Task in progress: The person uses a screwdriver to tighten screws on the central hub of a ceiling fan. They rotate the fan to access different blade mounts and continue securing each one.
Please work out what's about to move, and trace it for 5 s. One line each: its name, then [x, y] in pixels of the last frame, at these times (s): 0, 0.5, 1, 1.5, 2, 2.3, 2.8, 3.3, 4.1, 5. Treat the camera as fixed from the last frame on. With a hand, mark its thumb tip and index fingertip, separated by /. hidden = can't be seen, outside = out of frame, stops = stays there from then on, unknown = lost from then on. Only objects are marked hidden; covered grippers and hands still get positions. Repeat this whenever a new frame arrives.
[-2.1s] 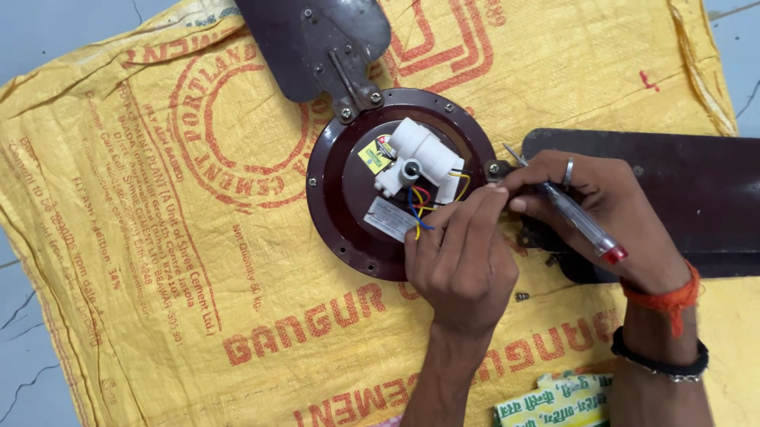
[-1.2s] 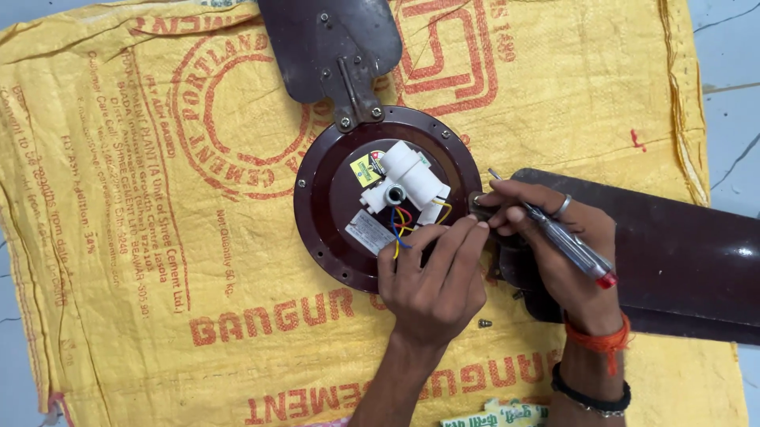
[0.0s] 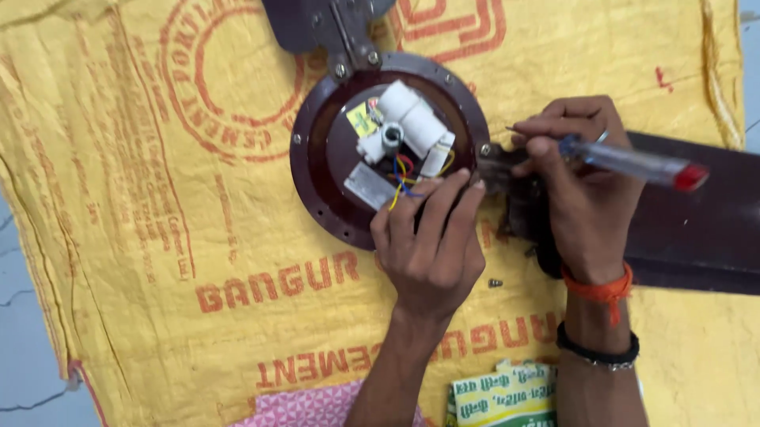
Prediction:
clear screwdriver with red cap: [612, 158] [577, 134] [571, 148] [572, 148] [550, 161] [546, 161] [539, 155] [541, 149] [549, 153] [548, 164]
left hand: [461, 203]/[472, 185] [477, 192]/[466, 179] [471, 190]/[467, 176] [474, 193]/[463, 180] [466, 191]/[462, 177] [466, 194]/[462, 178] [467, 188]/[462, 176] [465, 182]/[459, 177] [470, 178]/[463, 170] [471, 179]/[468, 177]
right hand: [531, 134]/[539, 119] [503, 159]/[526, 133] [498, 168]/[515, 137] [499, 169]/[515, 133] [482, 167]/[496, 166] [482, 168]/[500, 164] [478, 170]/[501, 160] [478, 170]/[508, 145] [477, 168]/[499, 160] [483, 182]/[499, 173]

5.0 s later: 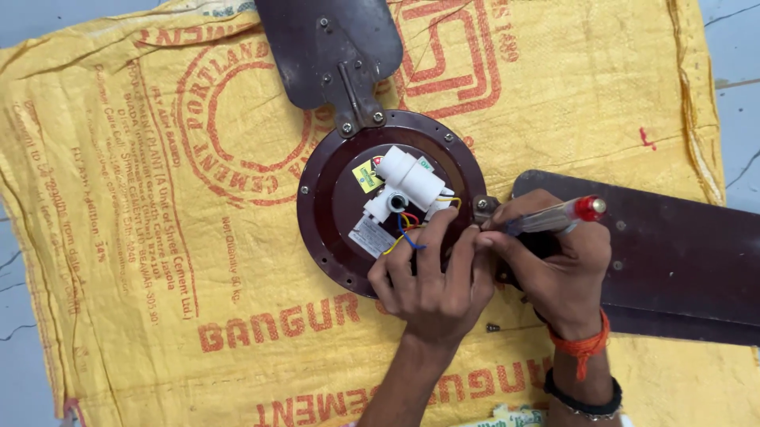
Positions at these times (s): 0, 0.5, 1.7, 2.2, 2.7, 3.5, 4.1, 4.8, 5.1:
clear screwdriver with red cap: [546, 218] [571, 204] [560, 210] [548, 219] [546, 216] [540, 222] [540, 227] [535, 229] [538, 235]
left hand: [471, 229]/[468, 227] [480, 230]/[469, 223] [478, 234]/[467, 226] [473, 234]/[467, 225] [470, 232]/[468, 225] [489, 232]/[465, 226] stops
right hand: [483, 232]/[499, 225] [497, 222]/[513, 206] [489, 223]/[502, 212] [483, 225]/[499, 225] [477, 225]/[498, 225] [513, 222]/[532, 209] [504, 229]/[579, 179] [513, 232]/[562, 195] [512, 239]/[574, 203]

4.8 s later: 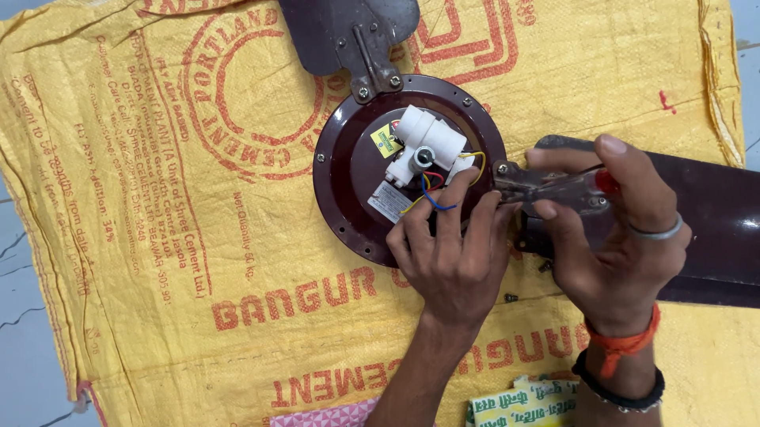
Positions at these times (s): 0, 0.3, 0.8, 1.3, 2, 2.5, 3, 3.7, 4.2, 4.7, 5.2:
right hand: [538, 197]/[595, 148] [537, 204]/[607, 157] [547, 189]/[597, 149] [535, 195]/[589, 150] [525, 202]/[601, 150] [521, 196]/[609, 156] [561, 191]/[633, 118] [558, 198]/[619, 130] [554, 198]/[613, 136] [537, 198]/[604, 142] [532, 201]/[607, 159]

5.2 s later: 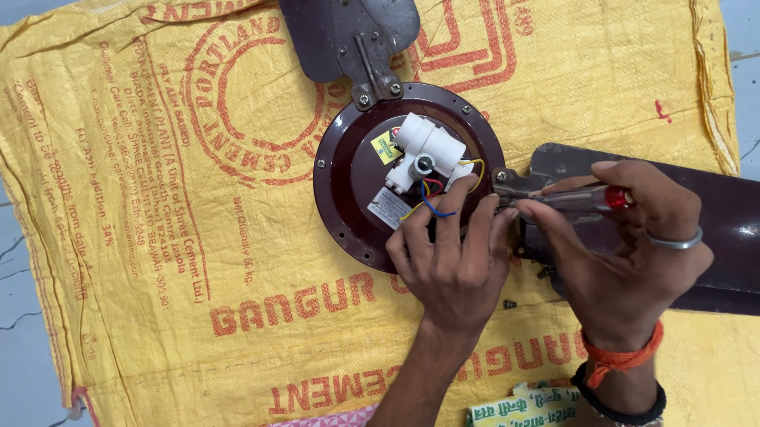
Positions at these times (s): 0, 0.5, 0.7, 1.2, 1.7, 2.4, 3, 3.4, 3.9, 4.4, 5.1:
clear screwdriver with red cap: [570, 199] [566, 192] [570, 195] [572, 192] [571, 191] [563, 200] [581, 188] [565, 194] [592, 183] [588, 185] [565, 189]
left hand: [511, 207]/[486, 198] [513, 208]/[487, 200] [511, 208]/[487, 200] [511, 209]/[487, 200] [513, 209]/[487, 203] [509, 208]/[487, 203] [515, 210]/[489, 200] [514, 208]/[489, 200] [471, 222]/[487, 197] [475, 223]/[488, 201] [475, 227]/[489, 203]
right hand: [531, 208]/[604, 166] [536, 196]/[592, 151] [535, 196]/[599, 156] [543, 198]/[607, 135] [546, 198]/[614, 131] [535, 202]/[580, 164] [555, 198]/[615, 151] [528, 194]/[597, 144] [560, 182]/[650, 129] [551, 189]/[631, 149] [530, 194]/[609, 139]

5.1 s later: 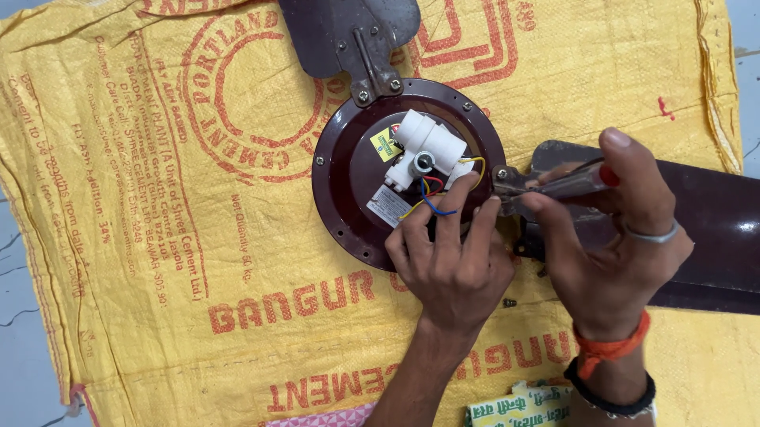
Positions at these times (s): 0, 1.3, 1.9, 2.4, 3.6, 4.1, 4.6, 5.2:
clear screwdriver with red cap: [565, 186] [591, 178] [544, 197] [581, 191] [548, 201] [559, 189] [566, 194] [575, 196]
maroon ceiling fan hub with two blades: [408, 174] [408, 174] [416, 174] [437, 181] [436, 183] [436, 180] [435, 177] [437, 163]
left hand: [473, 224]/[488, 200] [399, 207]/[379, 177] [429, 198]/[394, 156] [404, 197]/[402, 184] [455, 214]/[394, 167] [459, 207]/[390, 165] [472, 189]/[395, 156] [474, 179]/[398, 148]
right hand: [530, 191]/[611, 135] [554, 185]/[627, 127] [500, 206]/[514, 171] [529, 190]/[563, 164] [500, 228]/[524, 150] [520, 180]/[535, 154] [519, 196]/[537, 159] [534, 203]/[548, 160]

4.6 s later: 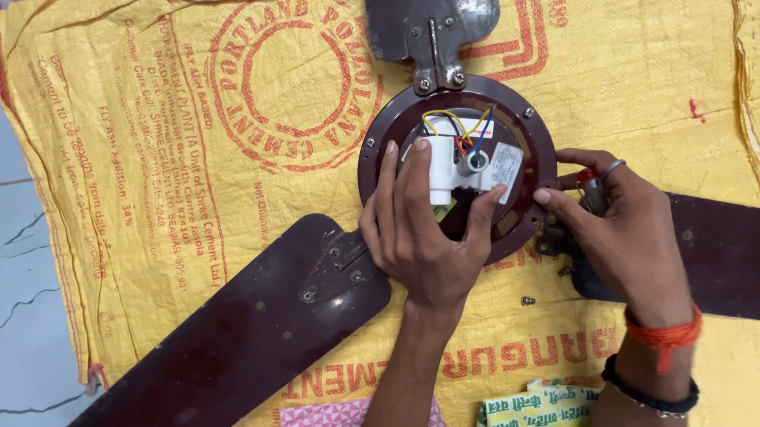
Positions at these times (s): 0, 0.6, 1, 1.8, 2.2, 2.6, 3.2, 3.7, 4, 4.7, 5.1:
clear screwdriver with red cap: [593, 193] [603, 196] [599, 217] [600, 204] [599, 207] [598, 205] [638, 192] stops
single maroon fan blade: [712, 255] [712, 255] [731, 260] [733, 228] [737, 232] [737, 227] [753, 235] outside stops
left hand: [501, 185]/[424, 147] [504, 174]/[428, 139] [504, 176]/[420, 139] [521, 181]/[457, 147] [523, 182]/[464, 153] [546, 211]/[534, 205] [561, 294]/[554, 278] [544, 277]/[549, 269] [519, 293]/[553, 269] [571, 288]/[558, 267] [562, 269]/[551, 262]
right hand: [543, 194]/[563, 157] [559, 202]/[575, 158] [548, 253]/[560, 198] [564, 214]/[573, 159] [562, 221]/[572, 164] [561, 222]/[568, 160] [590, 188]/[589, 153] [592, 185]/[591, 151] stops

